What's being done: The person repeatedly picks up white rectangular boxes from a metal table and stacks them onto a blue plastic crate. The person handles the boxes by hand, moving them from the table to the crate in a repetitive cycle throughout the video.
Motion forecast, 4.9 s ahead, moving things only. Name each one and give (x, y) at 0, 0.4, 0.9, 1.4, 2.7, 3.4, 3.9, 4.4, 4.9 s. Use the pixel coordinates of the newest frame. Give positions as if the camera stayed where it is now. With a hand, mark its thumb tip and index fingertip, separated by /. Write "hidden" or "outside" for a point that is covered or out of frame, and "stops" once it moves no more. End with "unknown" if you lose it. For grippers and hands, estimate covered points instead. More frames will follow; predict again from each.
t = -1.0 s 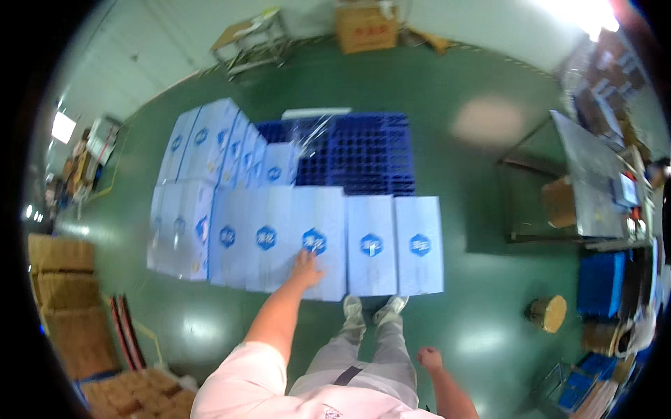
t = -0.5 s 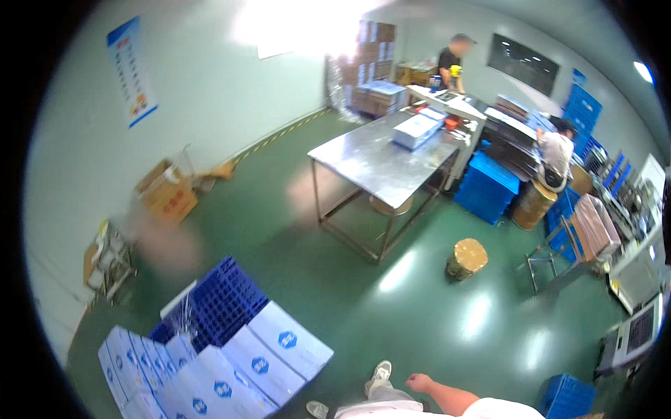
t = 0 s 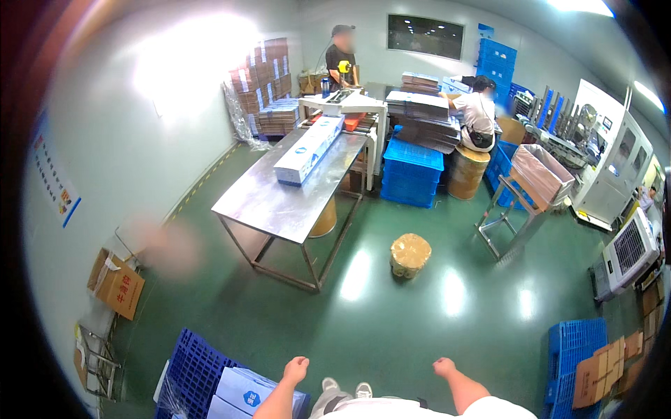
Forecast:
white carton with blue logo: (301, 158) (301, 158) (301, 158) (301, 158) (277, 198) (273, 194) (273, 198) (272, 197) (273, 207)
white carton with blue logo: (326, 129) (326, 129) (326, 129) (326, 129) (318, 169) (294, 178) (288, 176) stops
white carton with blue logo: hidden hidden hidden hidden (311, 129) (311, 129) (311, 129) (315, 127) (330, 142)
left hand: (304, 363)/(301, 363) (311, 356)/(306, 360) (299, 258)/(292, 262) (300, 248)/(298, 261) (266, 228)/(260, 243) (328, 197)/(306, 196) (325, 205)/(310, 201) stops
right hand: (429, 366)/(431, 367) (418, 390)/(422, 387) (395, 283)/(394, 284) (339, 189)/(340, 191) (324, 163)/(330, 166) (322, 180)/(327, 187) (315, 181)/(320, 190) (302, 150)/(298, 143) (338, 144)/(340, 142)

